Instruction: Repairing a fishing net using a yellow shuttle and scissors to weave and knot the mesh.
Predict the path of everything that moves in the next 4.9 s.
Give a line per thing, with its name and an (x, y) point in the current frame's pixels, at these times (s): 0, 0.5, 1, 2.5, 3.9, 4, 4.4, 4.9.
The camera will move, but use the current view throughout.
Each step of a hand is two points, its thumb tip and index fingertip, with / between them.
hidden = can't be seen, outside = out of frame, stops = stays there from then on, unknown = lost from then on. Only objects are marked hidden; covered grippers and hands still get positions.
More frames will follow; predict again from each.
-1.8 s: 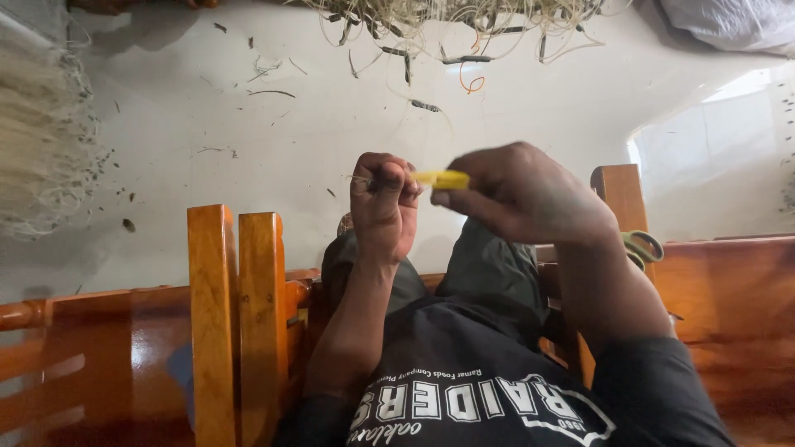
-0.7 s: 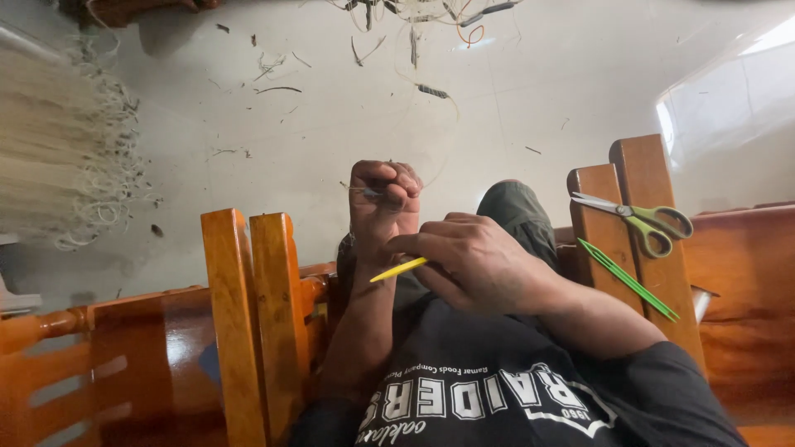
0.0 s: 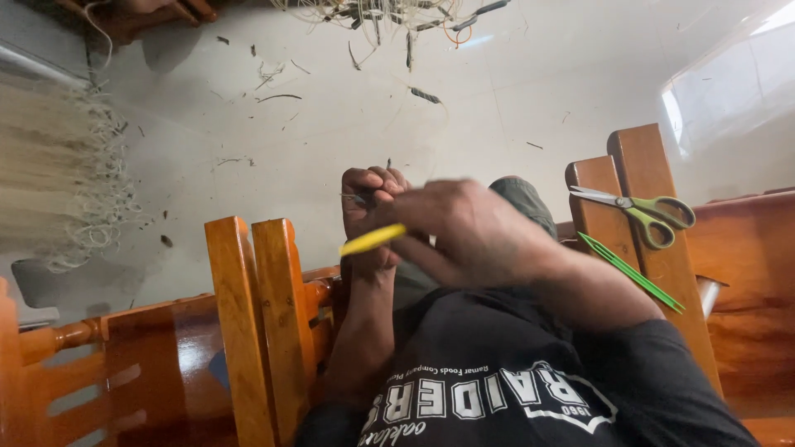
yellow netting shuttle: (397, 231) (378, 130) (400, 117) (433, 175) (528, 250) (507, 212) (491, 271) (518, 215)
fishing net line with metal sinkers: (390, 180) (380, 178) (388, 180) (386, 187) (422, 191) (424, 190) (430, 192) (433, 193)
left hand: (388, 199)/(373, 186) (382, 190)/(370, 178) (386, 188)/(371, 177) (374, 202)/(380, 192) (413, 201)/(428, 187) (419, 198)/(429, 186) (435, 199)/(435, 188) (428, 186)/(428, 185)
right hand: (386, 247)/(389, 244) (350, 152)/(402, 167) (366, 137)/(367, 147) (421, 183)/(409, 181) (514, 261)/(513, 241) (478, 220)/(481, 194) (453, 276)/(436, 268) (494, 203)/(472, 195)

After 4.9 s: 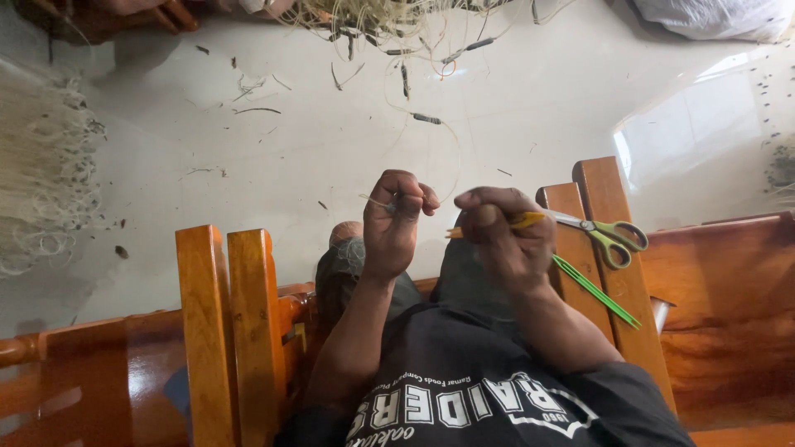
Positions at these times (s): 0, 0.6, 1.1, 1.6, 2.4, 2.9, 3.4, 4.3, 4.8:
yellow netting shuttle: (503, 223) (487, 207) (531, 205) (554, 213) (549, 218) (553, 217) (553, 219) (516, 213) (489, 218)
fishing net line with metal sinkers: (422, 202) (453, 191) (500, 191) (522, 203) (527, 207) (526, 199) (532, 180) (478, 215) (469, 223)
left hand: (417, 196)/(418, 196) (453, 197)/(437, 166) (480, 186)/(473, 179) (505, 202)/(486, 211) (487, 178)/(503, 179) (471, 165)/(491, 166) (521, 75)/(543, 64) (457, 205)/(437, 160) (450, 213)/(433, 169)
right hand: (482, 211)/(462, 203) (490, 170)/(467, 169) (549, 164)/(532, 162) (575, 170)/(557, 170) (578, 173)/(562, 172) (581, 174)/(565, 172) (582, 173)/(565, 171) (524, 172)/(506, 173) (492, 176)/(476, 178)

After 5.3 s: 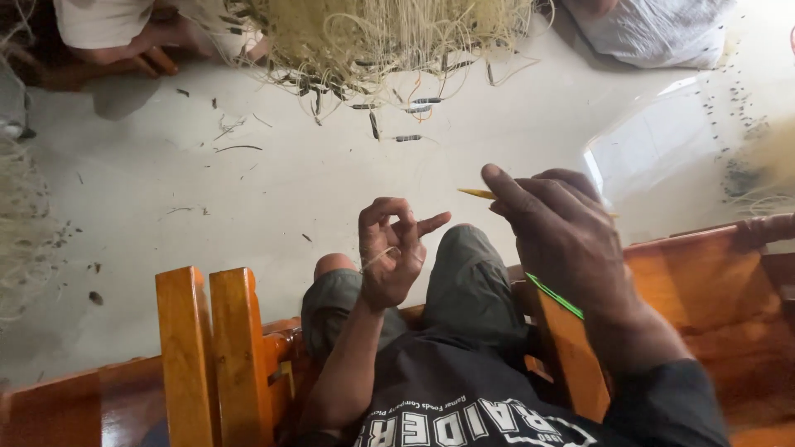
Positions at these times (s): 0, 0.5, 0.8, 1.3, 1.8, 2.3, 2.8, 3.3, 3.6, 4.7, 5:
yellow netting shuttle: (522, 201) (525, 176) (463, 223) (404, 378) (465, 260) (463, 243) (459, 234) (419, 265) (454, 235) (394, 339) (394, 334)
fishing net line with metal sinkers: (404, 242) (400, 255) (397, 265) (411, 251) (380, 266) (375, 274) (388, 278) (395, 249) (380, 237) (365, 266) (369, 264)
left hand: (423, 242)/(402, 207) (430, 258)/(412, 220) (432, 276)/(416, 234) (429, 262)/(400, 219) (366, 272)/(352, 224) (342, 276)/(336, 227) (371, 291)/(360, 234) (365, 255)/(375, 216) (361, 234)/(363, 203) (341, 255)/(357, 234) (347, 260)/(368, 232)
right hand: (502, 202)/(485, 183) (462, 191)/(445, 192) (449, 237)/(411, 240) (389, 404)/(364, 404) (437, 280)/(427, 231) (432, 260)/(426, 236) (427, 237)/(432, 232) (420, 277)/(415, 255) (441, 263)/(441, 243) (390, 344)/(366, 333) (391, 340)/(367, 331)

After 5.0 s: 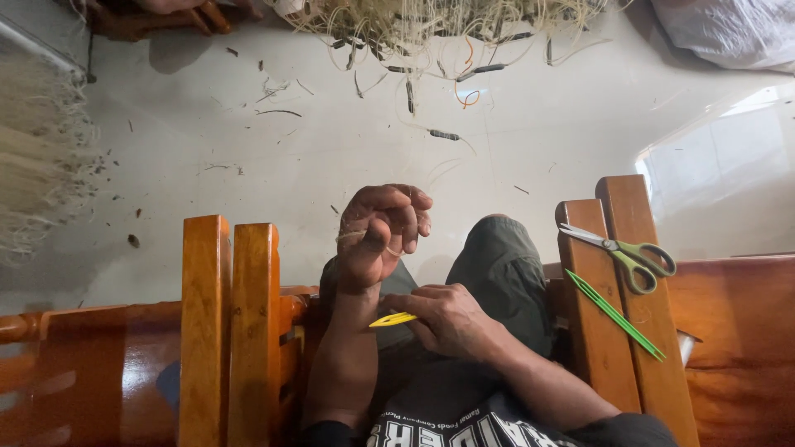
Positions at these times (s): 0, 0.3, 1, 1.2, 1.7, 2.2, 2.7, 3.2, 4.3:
yellow netting shuttle: (414, 315) (417, 310) (422, 316) (423, 319) (533, 357) (509, 166) (474, 187) (624, 219) (480, 366)
fishing net line with metal sinkers: (397, 236) (397, 238) (400, 234) (399, 231) (410, 209) (418, 200) (435, 167) (393, 151) (408, 156)
left hand: (376, 228)/(402, 202) (377, 231)/(402, 203) (381, 233)/(404, 206) (383, 228)/(406, 201) (397, 186)/(399, 184) (389, 172)/(404, 176) (439, 148)/(440, 152) (387, 134)/(391, 138) (408, 155)/(398, 151)
right hand: (410, 321)/(386, 308) (414, 315)/(391, 298) (422, 318)/(398, 310) (422, 322)/(398, 315) (470, 331)/(463, 291) (479, 165)/(480, 152) (478, 182)/(470, 166) (614, 240)/(627, 188) (463, 357)/(437, 353)

